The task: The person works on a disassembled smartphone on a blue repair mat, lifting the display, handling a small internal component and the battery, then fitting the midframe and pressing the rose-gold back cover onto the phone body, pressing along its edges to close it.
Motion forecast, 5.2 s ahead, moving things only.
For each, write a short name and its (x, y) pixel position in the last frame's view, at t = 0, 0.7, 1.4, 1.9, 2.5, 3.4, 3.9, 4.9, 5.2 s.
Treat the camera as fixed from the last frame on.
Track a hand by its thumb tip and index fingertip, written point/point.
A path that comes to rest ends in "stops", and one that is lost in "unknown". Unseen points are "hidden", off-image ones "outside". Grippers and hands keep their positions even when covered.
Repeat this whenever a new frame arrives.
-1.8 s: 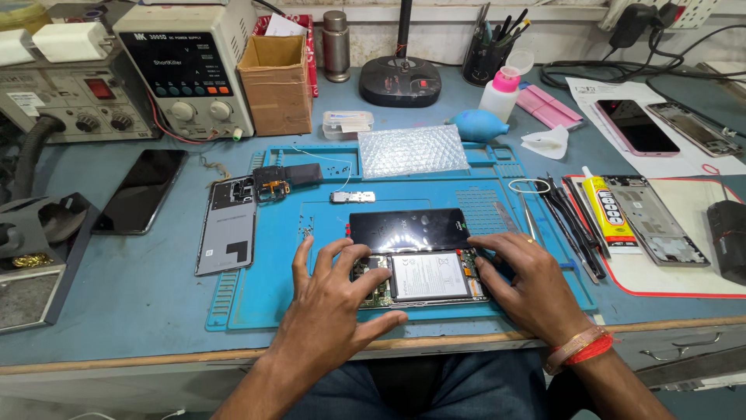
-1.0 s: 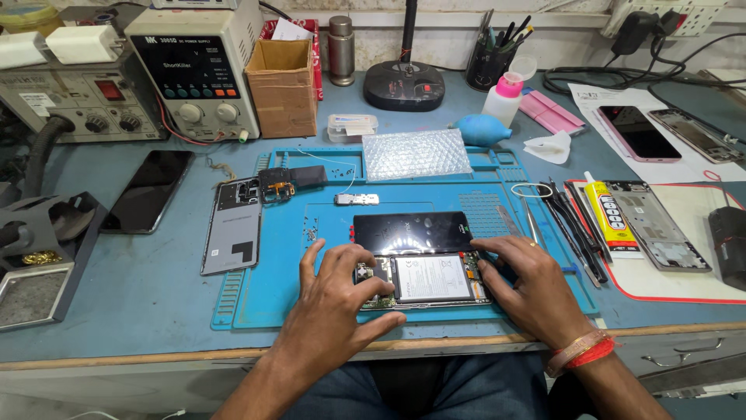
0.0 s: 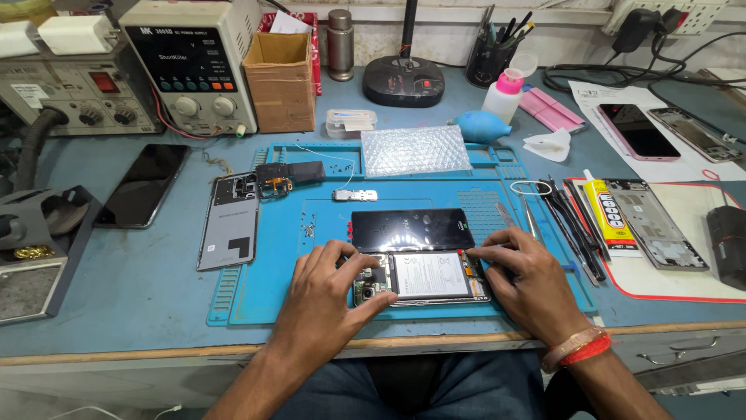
left hand: (394, 302)/(372, 267) (394, 302)/(374, 268) (397, 308)/(380, 271) (397, 304)/(380, 272) (396, 302)/(379, 271) (396, 300)/(378, 272) (397, 299)/(380, 261) (399, 297)/(386, 264) (397, 300)/(388, 273)
right hand: (489, 268)/(473, 255) (485, 276)/(466, 256) (494, 280)/(475, 271) (497, 279)/(484, 275) (487, 272)/(479, 269) (485, 269)/(465, 250) (487, 265)/(472, 245) stops

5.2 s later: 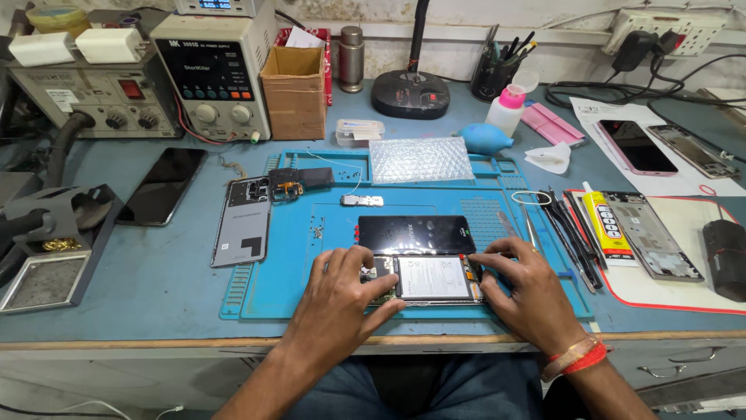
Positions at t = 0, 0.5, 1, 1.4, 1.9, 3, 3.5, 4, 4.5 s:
small circuit board with white antenna cable: (362, 201) (362, 201) (362, 201) (365, 202) (421, 231) (419, 239) (422, 246) (418, 241) (411, 231)
left hand: (398, 307)/(391, 281) (401, 310)/(390, 285) (357, 204)/(344, 186) (358, 205)/(349, 195) (404, 227)/(404, 213) (412, 238)/(410, 227) (408, 237)/(410, 227) (401, 229)/(404, 221) (397, 220)/(402, 219)
right hand: (485, 278)/(475, 258) (484, 277)/(476, 256) (487, 276)/(480, 254) (470, 251)/(461, 230) (441, 247)/(445, 203) (440, 255)/(445, 253) (448, 271)/(443, 269) (456, 255)/(451, 255) (454, 268)/(449, 259)

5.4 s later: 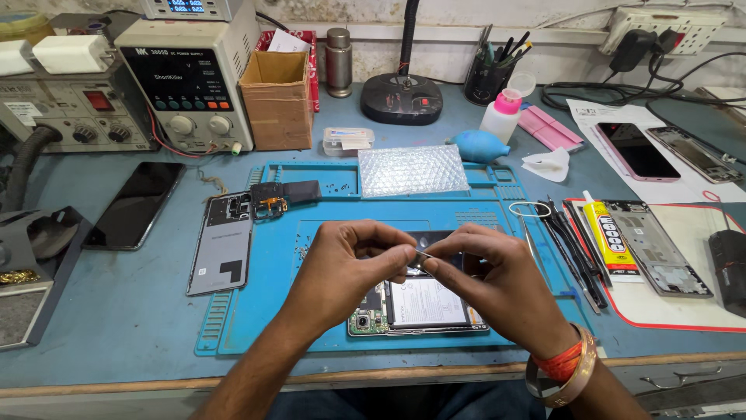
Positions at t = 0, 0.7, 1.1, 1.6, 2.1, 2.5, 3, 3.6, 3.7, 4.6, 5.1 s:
small circuit board with white antenna cable: (417, 259) (414, 276) (422, 286) (402, 228) (399, 227) (399, 227) (430, 285) (425, 279) (425, 276) (422, 251) (418, 254)
left hand: (411, 252)/(415, 245) (410, 248)/(407, 225) (418, 260)/(422, 236) (408, 259)/(401, 243) (407, 265)/(403, 252) (409, 282)/(398, 280) (427, 267)/(438, 245) (422, 260)/(424, 245) (420, 256)/(421, 243) (405, 231)/(410, 237) (404, 235)/(406, 244)
right hand: (428, 269)/(426, 258) (439, 253)/(430, 252) (453, 236)/(444, 245) (453, 252)/(445, 251) (458, 257)/(453, 258) (459, 275)/(461, 279) (465, 245)/(458, 246) (447, 258)/(439, 256) (440, 264)/(437, 258) (440, 262)/(440, 240) (441, 263)/(442, 242)

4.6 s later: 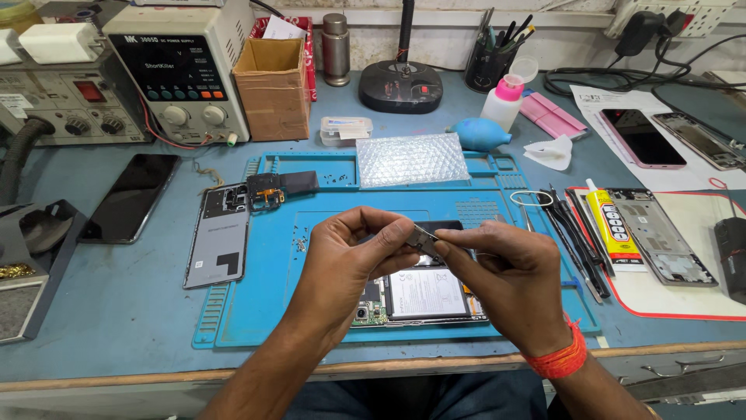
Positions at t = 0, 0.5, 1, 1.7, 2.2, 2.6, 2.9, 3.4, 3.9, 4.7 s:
small circuit board with white antenna cable: (421, 241) (417, 244) (421, 245) (425, 255) (435, 263) (421, 247) (421, 235) (419, 234) (373, 201) (349, 188)
left hand: (404, 221)/(409, 227) (403, 225)/(404, 234) (408, 232)/(406, 233) (418, 241)/(398, 233) (418, 241)/(401, 230) (406, 231)/(389, 224) (399, 224)/(388, 209) (390, 219)/(390, 208) (343, 192)/(342, 186) (335, 185)/(336, 169)
right hand: (440, 252)/(439, 230) (440, 253)/(441, 232) (445, 247)/(441, 237) (439, 257)/(437, 249) (452, 244)/(445, 240) (460, 237)/(453, 233) (472, 226)/(465, 226) (476, 213)/(472, 216) (487, 201)/(476, 192) (480, 206)/(473, 184)

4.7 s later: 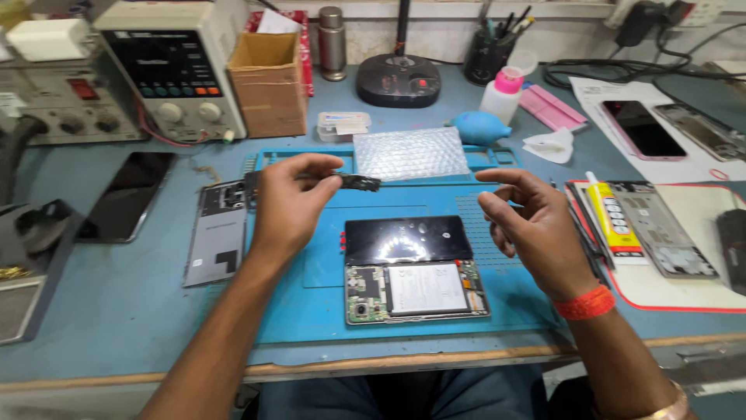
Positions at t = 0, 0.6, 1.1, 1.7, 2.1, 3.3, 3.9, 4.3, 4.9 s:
small circuit board with white antenna cable: (352, 183) (342, 201) (338, 205) stops
left hand: (338, 181)/(339, 165) (323, 196)/(322, 184) (315, 198)/(316, 183) (349, 269)/(348, 246) (349, 281)/(350, 265) (341, 282)/(345, 255) stops
right hand: (484, 201)/(477, 179) (480, 209)/(471, 193) (481, 214)/(474, 200) (487, 265)/(483, 239) (496, 275)/(490, 249) (496, 273)/(492, 249) (494, 273)/(490, 250) stops

